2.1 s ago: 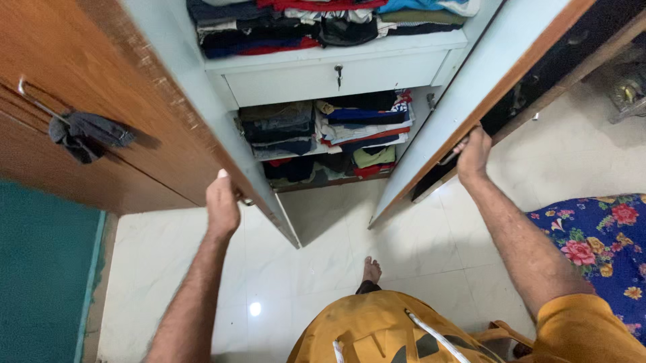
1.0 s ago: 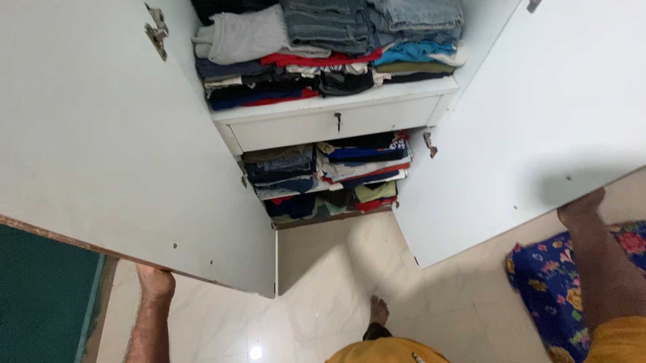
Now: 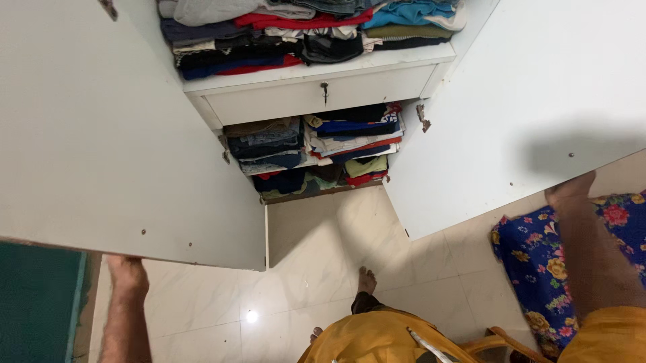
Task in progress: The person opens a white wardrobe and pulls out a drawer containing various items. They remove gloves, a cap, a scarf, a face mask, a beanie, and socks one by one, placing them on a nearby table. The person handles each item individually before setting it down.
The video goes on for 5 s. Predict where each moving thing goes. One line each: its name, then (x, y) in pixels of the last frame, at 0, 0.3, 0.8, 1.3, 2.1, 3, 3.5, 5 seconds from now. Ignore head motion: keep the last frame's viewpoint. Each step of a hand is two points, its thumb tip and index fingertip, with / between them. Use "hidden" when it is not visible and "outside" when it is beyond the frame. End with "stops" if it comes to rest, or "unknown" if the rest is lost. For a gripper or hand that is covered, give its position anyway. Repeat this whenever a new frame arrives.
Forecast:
left wardrobe door: (126, 146) (147, 149) stops
right wardrobe door: (520, 116) (507, 122) stops
white drawer: (323, 94) (323, 94) (323, 94) (323, 94) (325, 100) (327, 110) (332, 118) (330, 114)
left hand: (123, 232)/(130, 226) (185, 284)/(188, 289) (254, 288)/(246, 294) (255, 188)/(265, 197) (230, 132)/(256, 147) (228, 131)/(259, 138) (230, 171)/(264, 165) (232, 180)/(257, 182)
right hand: (584, 145)/(566, 142) (486, 219)/(484, 228) (421, 247)/(433, 257) (378, 180)/(372, 187) (412, 106)/(386, 130) (408, 101)/(381, 122) (423, 134)/(386, 141) (426, 144)/(390, 154)

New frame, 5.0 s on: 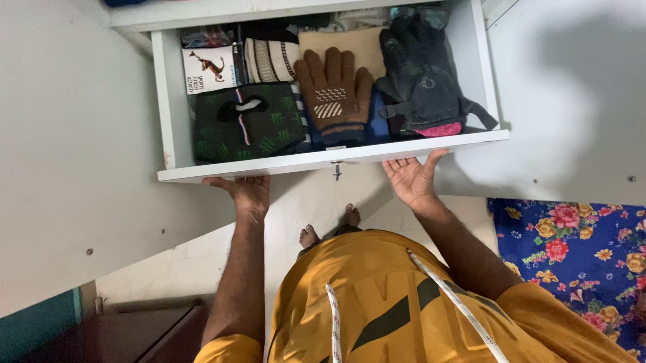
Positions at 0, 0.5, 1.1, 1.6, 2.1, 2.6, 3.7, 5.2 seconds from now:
white drawer: (328, 101) (326, 89) (325, 73) (318, 71) (320, 69) (323, 74) (310, 74) (310, 74)
left hand: (206, 182)/(239, 169) (203, 184)/(242, 163) (200, 180)/(242, 162) (198, 171)/(238, 153) (205, 177)/(243, 168) (206, 180)/(246, 172) (206, 179)/(248, 188) (429, 88)/(390, 83)
right hand: (443, 155)/(397, 145) (441, 154)/(397, 144) (443, 151)/(398, 141) (442, 144)/(402, 137) (443, 143)/(400, 137) (442, 143)/(403, 135) (442, 158)/(400, 165) (430, 110)/(451, 60)

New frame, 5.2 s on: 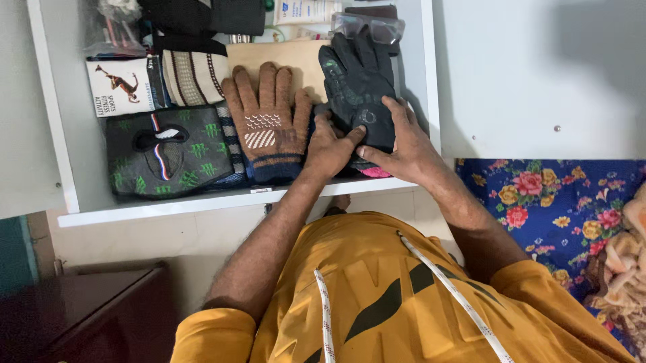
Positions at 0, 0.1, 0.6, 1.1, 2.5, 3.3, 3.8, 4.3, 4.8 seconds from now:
pair of black gloves with pink lining: (361, 101) (361, 104) (376, 100) (360, 101) (393, 96) (383, 123) (354, 149) (430, 226) (516, 317)
left hand: (363, 130)/(327, 115) (364, 129)/(336, 116) (340, 129)/(329, 122) (346, 105)/(347, 117) (396, 178)/(378, 103) (288, 159)/(283, 100) (294, 241)/(319, 178) (398, 318)/(429, 232) outside/(556, 319)
right hand: (361, 156)/(389, 98) (360, 160)/(386, 97) (408, 122)/(415, 69) (364, 150)/(386, 96) (421, 142)/(405, 98) (419, 188)/(403, 150) (341, 209)/(337, 173) (423, 284)/(412, 244) outside/(547, 343)

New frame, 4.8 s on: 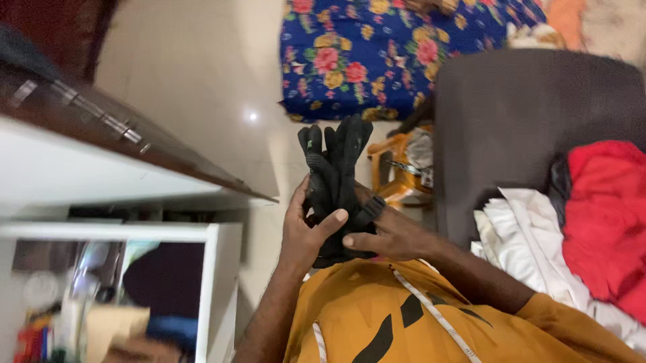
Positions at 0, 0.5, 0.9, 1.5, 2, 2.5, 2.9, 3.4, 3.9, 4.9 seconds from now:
pair of black gloves with pink lining: (336, 187) (393, 136) (424, 143) (458, 146) (495, 103) (493, 98) (503, 92) (498, 94) stops
left hand: (343, 213)/(317, 174) (392, 133)/(394, 124) (409, 119)/(421, 121) (481, 127)/(458, 120) (488, 99)/(492, 69) (486, 88)/(492, 67) (498, 80)/(507, 52) (430, 133)/(432, 101) (365, 173)/(351, 144) outside
right hand: (345, 242)/(340, 183) (400, 175)/(414, 133) (457, 145)/(463, 142) (475, 158)/(472, 154) (490, 109)/(492, 110) (486, 91)/(485, 105) (490, 97)/(491, 116) (475, 125)/(492, 125) (370, 159)/(372, 137) outside

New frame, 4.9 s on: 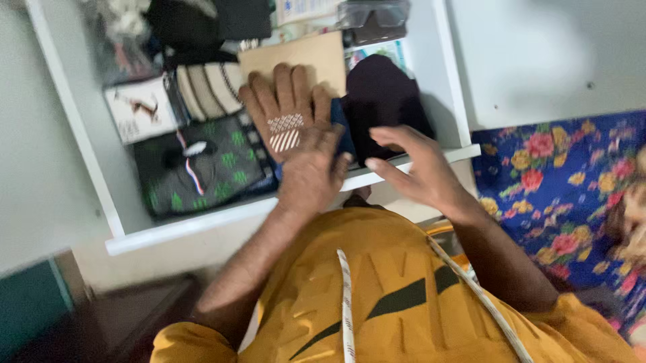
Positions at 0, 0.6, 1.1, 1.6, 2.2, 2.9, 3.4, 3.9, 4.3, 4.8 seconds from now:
pair of brown knit gloves: (286, 116) (291, 110) (292, 104) (305, 108) (426, 142) (576, 275) (584, 347) outside (552, 356) (550, 355)
left hand: (347, 160)/(338, 127) (304, 145)/(255, 126) (282, 130)/(289, 121) (306, 116)/(298, 97) (401, 169)/(422, 132) (589, 293)/(595, 269) (583, 338)/(584, 312) (583, 314)/(577, 291) (575, 313)/(569, 290) (585, 349)/(592, 327)
right hand: (373, 165)/(375, 132) (325, 179)/(304, 130) (315, 154)/(319, 105) (326, 165)/(321, 121) (486, 189)/(473, 150) (603, 304)/(611, 289) (596, 361)/(587, 357) outside outside outside

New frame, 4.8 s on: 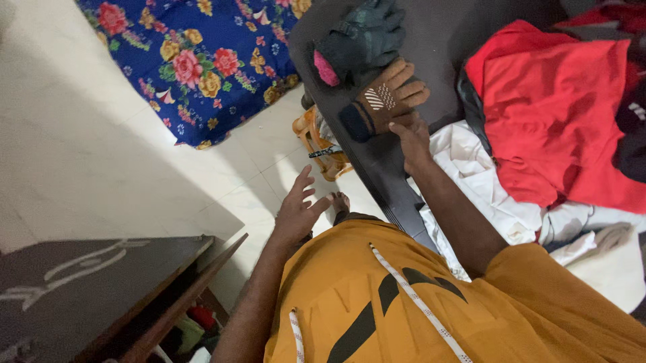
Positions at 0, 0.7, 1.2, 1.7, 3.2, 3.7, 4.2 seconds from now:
left hand: (330, 198)/(310, 166) (269, 317)/(235, 295) outside outside outside outside outside
right hand: (392, 124)/(399, 110) (279, 280)/(259, 261) outside outside outside outside outside

